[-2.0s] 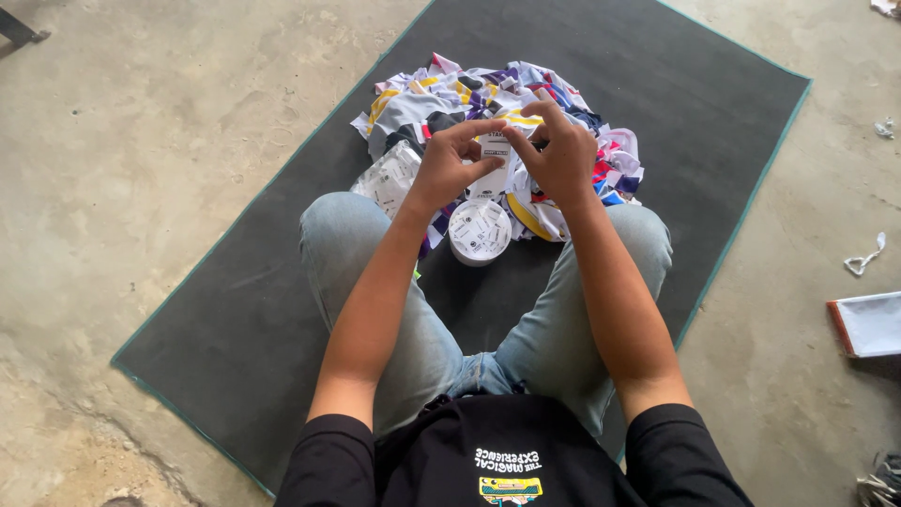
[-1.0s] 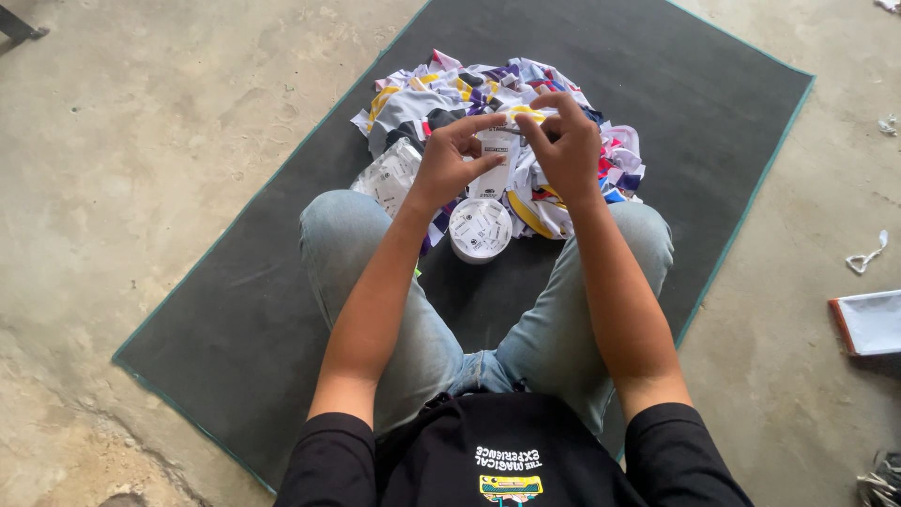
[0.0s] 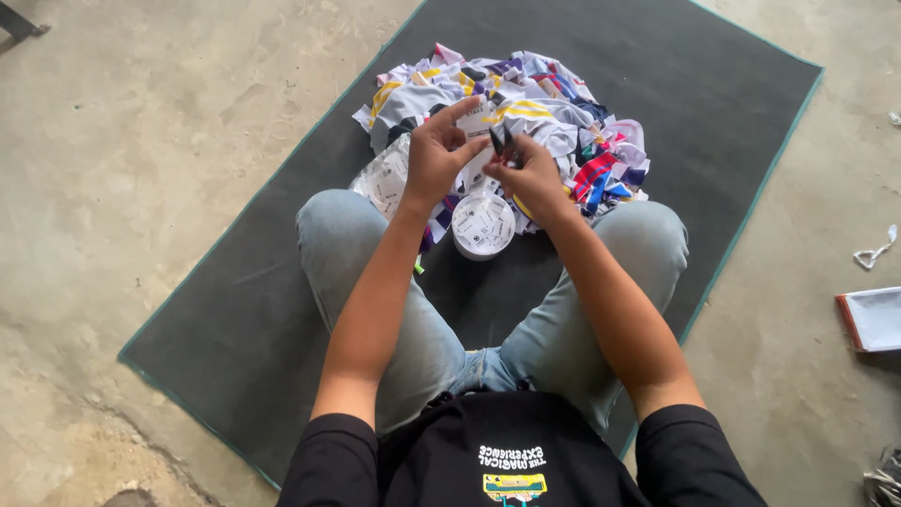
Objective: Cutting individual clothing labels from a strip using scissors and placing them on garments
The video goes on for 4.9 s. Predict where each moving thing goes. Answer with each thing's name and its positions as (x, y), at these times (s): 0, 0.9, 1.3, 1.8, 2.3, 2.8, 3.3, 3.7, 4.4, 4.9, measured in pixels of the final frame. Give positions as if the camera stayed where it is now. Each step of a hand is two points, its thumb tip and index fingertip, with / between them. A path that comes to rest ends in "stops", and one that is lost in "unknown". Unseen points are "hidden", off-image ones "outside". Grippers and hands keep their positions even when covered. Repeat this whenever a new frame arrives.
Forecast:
white printed label strip: (476, 144) (453, 131) (447, 138) (465, 137) (504, 148) (522, 149) (521, 151) (514, 165) (493, 163) (492, 159)
black thread snips: (504, 146) (503, 202) (508, 202) (552, 93) (561, 131) (580, 108) (569, 119) (557, 124) (539, 132) hidden
left hand: (488, 139)/(476, 95) (459, 128)/(457, 113) (454, 125)/(453, 114) (477, 140)/(476, 115) (510, 143)/(514, 122) (516, 182)/(497, 103) (521, 179)/(501, 104) (514, 180)/(518, 118) (493, 157)/(503, 118) (495, 153)/(498, 114)
right hand: (481, 166)/(492, 157) (496, 214)/(499, 213) (499, 217)/(504, 214) (523, 102)/(524, 95) (526, 131)/(526, 116) (548, 117)/(537, 109) (540, 126)/(531, 114) (531, 131)/(525, 123) (546, 115)/(534, 132) (533, 124)/(542, 121)

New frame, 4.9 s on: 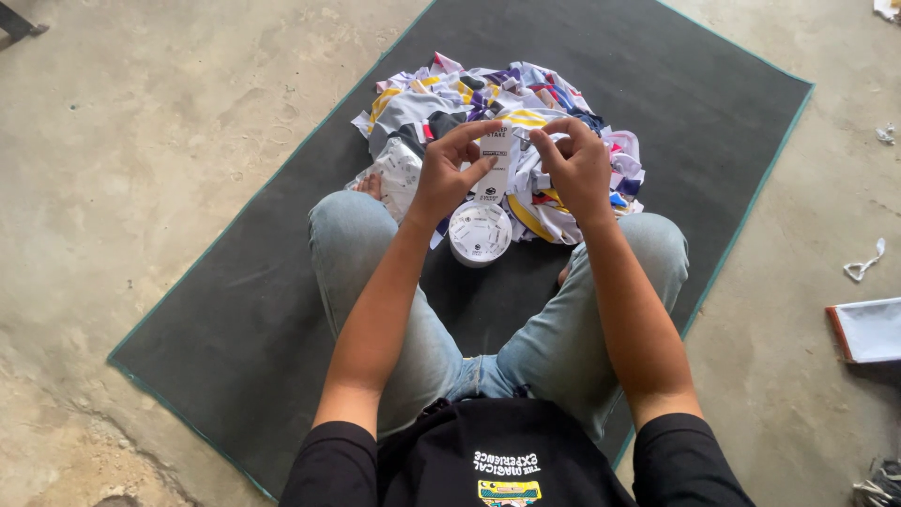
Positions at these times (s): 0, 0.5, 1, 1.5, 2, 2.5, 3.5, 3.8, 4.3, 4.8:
left hand: (495, 159)/(498, 121) (503, 167)/(507, 126) (505, 170)/(510, 130) (506, 169)/(509, 127) (505, 168)/(510, 128) (506, 171)/(511, 129) stops
right hand: (533, 131)/(541, 129) (521, 138)/(532, 134) (518, 142)/(527, 133) (519, 143)/(527, 136) (517, 143)/(525, 134) (519, 142)/(528, 133) (516, 146)/(529, 135) stops

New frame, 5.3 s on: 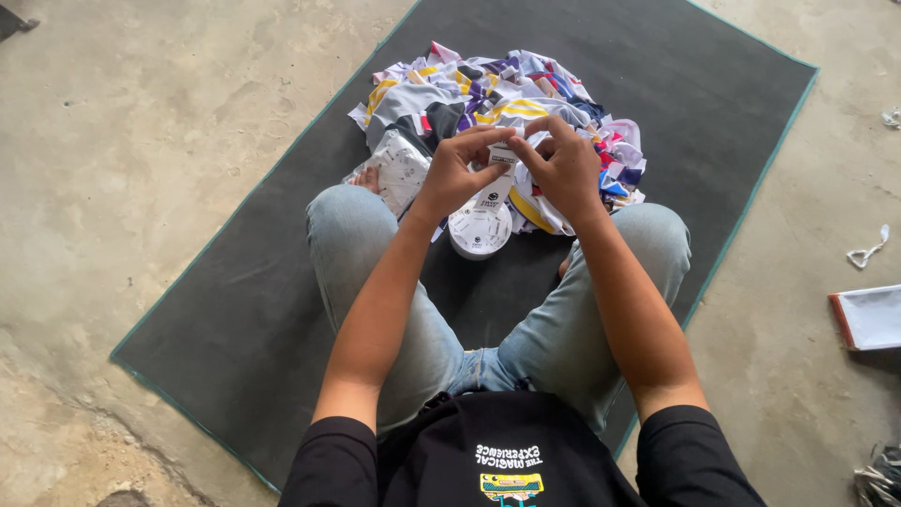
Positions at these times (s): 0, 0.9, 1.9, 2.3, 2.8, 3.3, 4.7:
white printed label strip: (497, 169) (495, 160) (460, 138) (455, 133) (472, 158) (490, 167) (524, 184)
black thread snips: hidden (531, 131) (499, 186) (496, 209) (536, 191) (531, 163) (596, 122)
left hand: (506, 168)/(513, 127) (502, 158)/(501, 116) (448, 123)/(454, 105) (446, 123)/(452, 103) (467, 128)/(471, 114) (481, 191)/(481, 141) (500, 181)/(514, 135)
right hand: (512, 140)/(527, 128) (544, 117)/(534, 124) (491, 192)/(497, 203) (483, 217)/(491, 219) (510, 190)/(511, 186) (501, 169)/(503, 137) (557, 144)/(550, 120)

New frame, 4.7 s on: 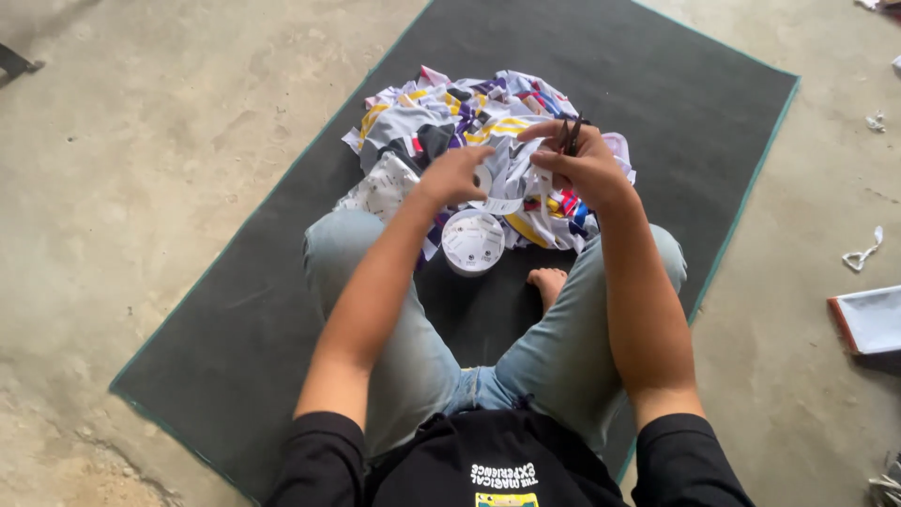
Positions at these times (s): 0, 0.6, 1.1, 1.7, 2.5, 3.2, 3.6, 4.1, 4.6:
white printed label strip: (507, 200) (556, 136) (520, 181) (506, 183) (498, 197) (499, 196) (493, 196) stops
black thread snips: (570, 138) (670, 118) (571, 124) (568, 125) (539, 144) (538, 143) (528, 145) hidden hidden
left hand: (486, 197)/(497, 152) (480, 145)/(493, 131) (505, 174)/(509, 156) (509, 184)/(508, 176) (496, 165)/(494, 147) (499, 176)/(499, 138) (487, 170)/(489, 133) (491, 175)/(494, 127) (494, 180)/(501, 133)
right hand: (534, 160)/(526, 138) (633, 122)/(625, 96) (538, 134)/(534, 126) (535, 145)/(520, 119) (509, 166)/(510, 133) (509, 170)/(510, 134) (544, 123)/(526, 164) (517, 141)/(527, 143) (512, 145)/(518, 144)

